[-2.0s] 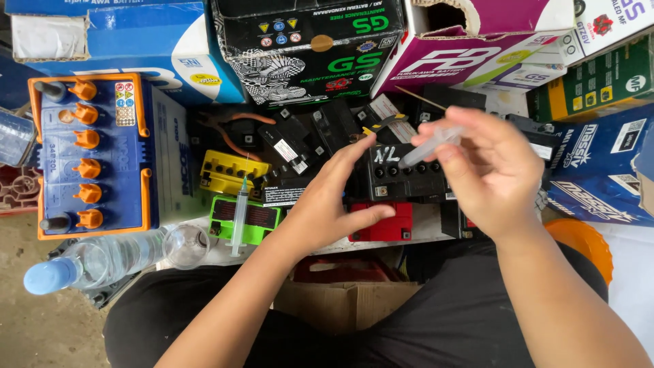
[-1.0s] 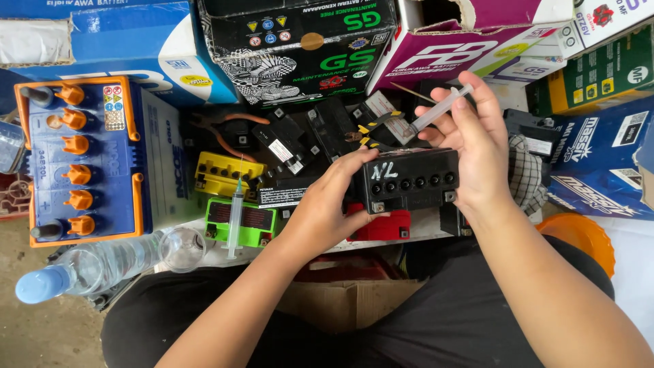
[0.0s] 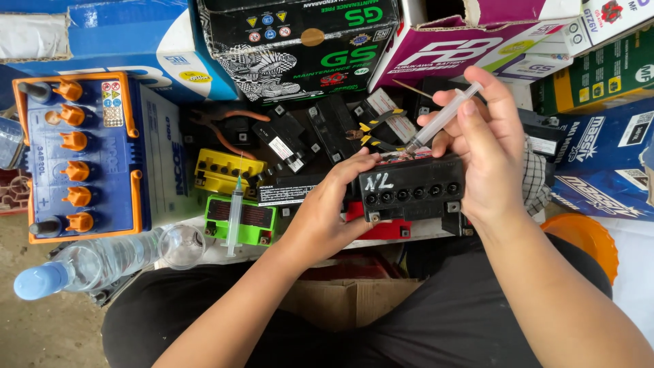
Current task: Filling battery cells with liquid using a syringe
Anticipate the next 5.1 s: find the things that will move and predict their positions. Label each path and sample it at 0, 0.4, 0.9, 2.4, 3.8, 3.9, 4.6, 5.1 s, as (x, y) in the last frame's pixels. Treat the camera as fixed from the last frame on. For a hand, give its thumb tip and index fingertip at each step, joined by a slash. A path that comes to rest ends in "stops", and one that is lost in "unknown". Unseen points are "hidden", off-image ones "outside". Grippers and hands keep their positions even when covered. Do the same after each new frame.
clear plastic syringe without needle: (442, 118) (439, 113) (438, 107) (311, 195) (318, 174) (312, 180) (309, 186) (309, 186)
black battery marked NL: (412, 189) (410, 182) (408, 173) (396, 177) stops
left hand: (374, 222)/(373, 163) (376, 220)/(371, 155) (380, 215)/(372, 144) (319, 207)/(321, 200) (325, 184)/(315, 172) (323, 184)/(313, 171) (281, 171)/(281, 151) (280, 149)/(279, 126)
right hand: (465, 108)/(469, 71) (462, 103)/(462, 72) (458, 98)/(458, 72) (326, 235)/(328, 231) (449, 132)/(456, 110) (446, 125)/(449, 110) (434, 131)/(435, 119) (443, 127)/(444, 118)

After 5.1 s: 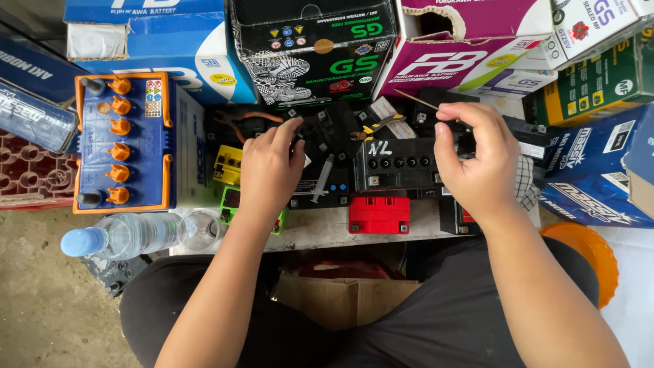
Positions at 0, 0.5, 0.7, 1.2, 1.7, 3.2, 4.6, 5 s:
black battery cell cap strip: (299, 138) (339, 148) (361, 179) (392, 167) (398, 162) (419, 155) (407, 162) (406, 162)
left hand: (299, 141)/(299, 120) (324, 154)/(331, 125) (351, 170)/(358, 137) (350, 176)/(359, 150) (351, 172)/(359, 156) (384, 179)/(390, 165) (377, 165)/(378, 154) (380, 168)/(376, 159)
right hand: (442, 119)/(442, 110) (424, 136)/(425, 122) (390, 175)/(390, 141) (423, 161)/(422, 150) (438, 156)/(427, 150) (458, 133)/(464, 108) (422, 174)/(424, 155) (422, 173)/(420, 155)

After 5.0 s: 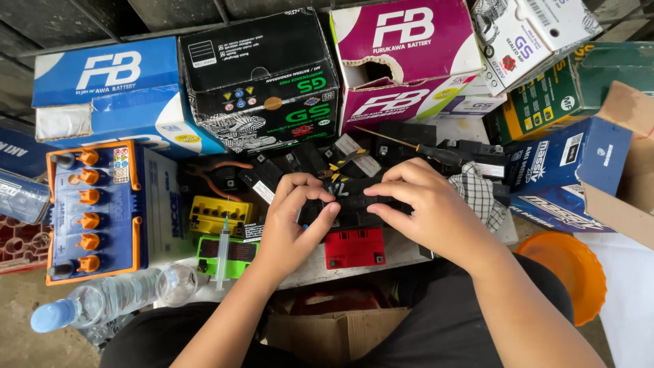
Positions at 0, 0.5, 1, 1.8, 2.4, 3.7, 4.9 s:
left hand: (335, 211)/(330, 202) (331, 203)/(331, 183) (336, 204)/(336, 173) (349, 206)/(345, 180) (357, 197)/(350, 180) (360, 201)/(347, 181) (364, 198)/(347, 185)
right hand: (373, 211)/(368, 195) (371, 208)/(365, 191) (369, 203)/(368, 184) (362, 187)/(355, 172) (381, 186)/(370, 167) (383, 191)/(369, 170) (390, 195)/(381, 159)

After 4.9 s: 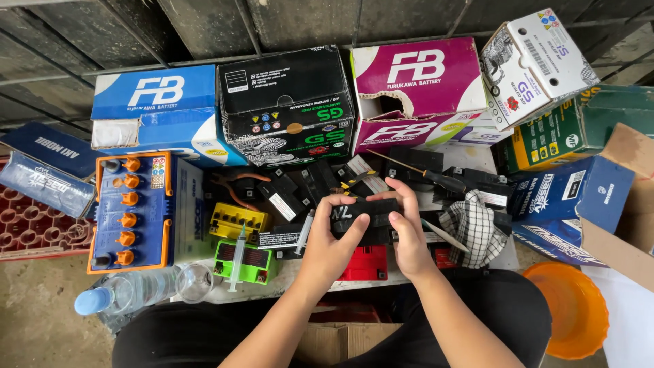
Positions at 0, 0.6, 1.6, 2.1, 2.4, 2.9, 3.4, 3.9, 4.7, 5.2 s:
left hand: (367, 215)/(353, 201) (374, 217)/(354, 200) (344, 210)/(349, 202) (343, 210)/(349, 200) (341, 216)/(348, 193) (339, 222)/(350, 198) (353, 219)/(351, 199) (355, 221)/(351, 199) (350, 222)/(351, 199) (350, 222)/(350, 195)
right hand: (392, 213)/(386, 180) (385, 215)/(379, 182) (391, 210)/(382, 181) (392, 210)/(389, 179) (393, 208)/(389, 177) (395, 210)/(391, 177) (381, 213)/(388, 177) (373, 214)/(383, 174) (368, 222)/(364, 191) (360, 221)/(360, 193)

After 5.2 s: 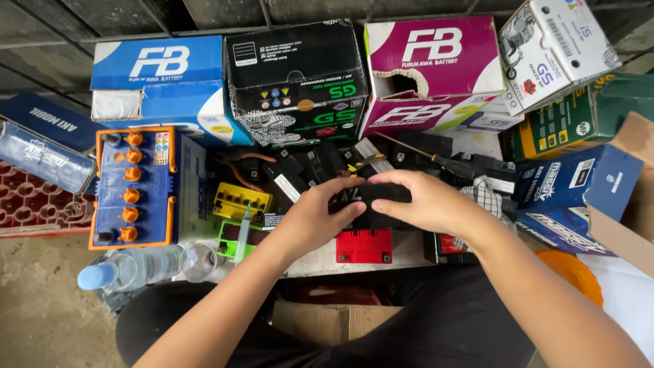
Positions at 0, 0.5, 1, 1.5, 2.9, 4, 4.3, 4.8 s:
left hand: (363, 208)/(362, 181) (356, 206)/(355, 179) (348, 206)/(351, 182) (357, 208)/(356, 184) (373, 204)/(360, 186) (357, 204)/(354, 175) stops
right hand: (372, 207)/(372, 180) (374, 207)/(376, 177) (370, 206)/(369, 169) (367, 207)/(375, 172) (384, 208)/(384, 178) (394, 196)/(389, 171) stops

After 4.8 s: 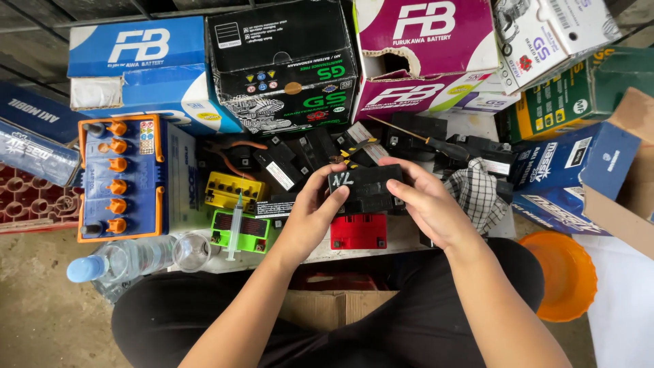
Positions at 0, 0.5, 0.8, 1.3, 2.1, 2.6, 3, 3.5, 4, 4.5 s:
black battery marked NL: (366, 189) (367, 190) (365, 189) (366, 188) (365, 188) (356, 191) (350, 195) (366, 187) stops
black and white checkered cloth: (475, 196) (475, 196) (475, 196) (467, 190) (511, 188) (380, 184) (343, 185) (426, 203) (406, 215) (406, 215)
left hand: (349, 193)/(348, 170) (348, 191)/(349, 167) (346, 191)/(345, 167) (343, 193)/(345, 166) (339, 193)/(343, 167) (359, 226)/(336, 160) (354, 219)/(338, 168) (359, 225)/(337, 159) (361, 222)/(344, 167) (352, 194)/(351, 165)
right hand: (387, 182)/(380, 158) (383, 188)/(381, 158) (380, 186)/(383, 158) (455, 196)/(490, 176) (507, 197)/(550, 184) (385, 197)/(395, 163) (339, 198)/(332, 175) (433, 199)/(449, 183) (380, 230)/(405, 160) (369, 198)/(388, 149)

